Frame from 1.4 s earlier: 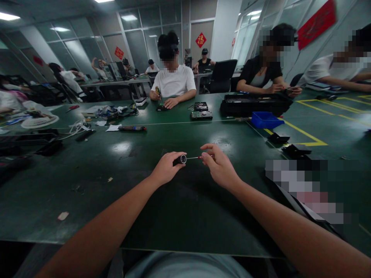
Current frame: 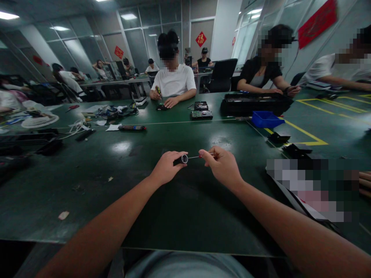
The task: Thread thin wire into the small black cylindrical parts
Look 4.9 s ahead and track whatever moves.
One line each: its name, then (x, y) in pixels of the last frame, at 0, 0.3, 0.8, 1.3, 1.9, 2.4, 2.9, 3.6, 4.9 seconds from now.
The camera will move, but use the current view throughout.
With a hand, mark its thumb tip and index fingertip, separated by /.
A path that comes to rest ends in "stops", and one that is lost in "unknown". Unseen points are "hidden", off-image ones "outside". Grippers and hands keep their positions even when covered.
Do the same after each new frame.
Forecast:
right hand: (200, 150)/(206, 160) (200, 155)/(198, 156) (203, 153)/(199, 152) (204, 148)/(202, 150) (209, 144)/(207, 148) (200, 151)/(204, 157) (204, 149)/(200, 155) (203, 153)/(199, 150) (210, 142)/(206, 150)

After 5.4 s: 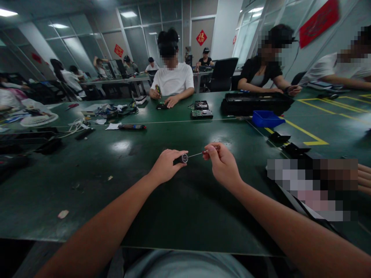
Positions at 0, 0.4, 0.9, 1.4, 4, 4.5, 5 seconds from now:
small round end cap: hidden (185, 159) (195, 164) (195, 164) hidden hidden hidden
left hand: (186, 164)/(189, 152) (184, 164)/(188, 154) (180, 157)/(181, 147) (190, 165)/(192, 161) unknown

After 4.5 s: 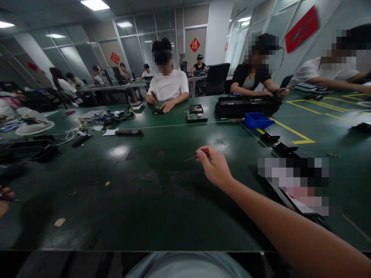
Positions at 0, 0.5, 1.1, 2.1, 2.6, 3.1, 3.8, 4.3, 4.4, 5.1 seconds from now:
black cylinder with silver rim: hidden (36, 168) (130, 147) (178, 164) (177, 162) stops
right hand: (198, 151)/(197, 154) (198, 151)/(196, 154) (198, 151)/(196, 154) (194, 154)/(195, 160) (197, 153)/(196, 154) (194, 153)/(202, 164) (193, 159)/(190, 161) (199, 150)/(198, 152) (204, 145)/(200, 150) (201, 148)/(199, 150)

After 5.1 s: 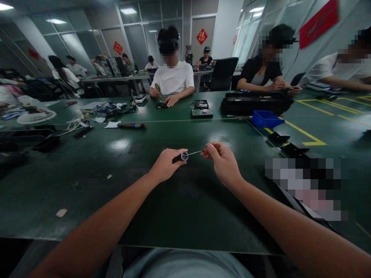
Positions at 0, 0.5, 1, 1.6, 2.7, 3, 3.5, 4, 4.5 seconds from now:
black cylinder with silver rim: (181, 157) (181, 158) (179, 157) (180, 158) (181, 157) (180, 156) (175, 152) (183, 176) (181, 171)
small round end cap: hidden hidden hidden hidden (184, 156) (187, 174) (187, 174) hidden hidden
left hand: (185, 162)/(188, 150) (185, 162)/(187, 152) (183, 161)/(186, 151) (184, 162)/(187, 152) (184, 161)/(188, 150) (183, 160)/(187, 150) (181, 156)/(182, 147) (188, 182)/(191, 175) (188, 177)/(189, 174)
right hand: (208, 145)/(205, 147) (202, 148)/(207, 159) (199, 154)/(200, 154) (201, 152)/(199, 152) (209, 143)/(206, 147) (212, 141)/(209, 148) stops

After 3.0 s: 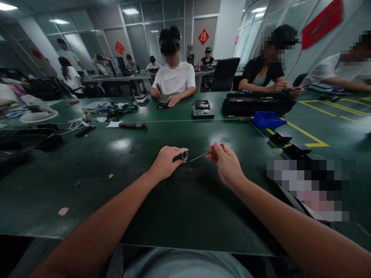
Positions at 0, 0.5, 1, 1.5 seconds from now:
black cylinder with silver rim: (181, 156) (177, 152) (184, 175) (183, 171)
left hand: (184, 159)/(188, 150) (183, 155)/(183, 146) (189, 182)/(192, 175) (189, 176)/(190, 174)

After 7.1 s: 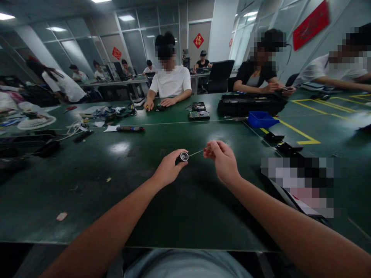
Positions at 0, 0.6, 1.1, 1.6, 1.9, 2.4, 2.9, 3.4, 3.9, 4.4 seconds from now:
thin precision screwdriver: (202, 150) (202, 151) (202, 152) (201, 151) (201, 152) (200, 153) (200, 155) (200, 152) (199, 157) (198, 152)
right hand: (211, 141)/(207, 145) (208, 143)/(205, 147) (209, 143)/(206, 146) (208, 144)/(205, 146) (209, 144)/(206, 147) (202, 147)/(205, 154) (203, 149)/(200, 154) (205, 147)/(203, 147) (207, 143)/(203, 150) (204, 145)/(201, 149)

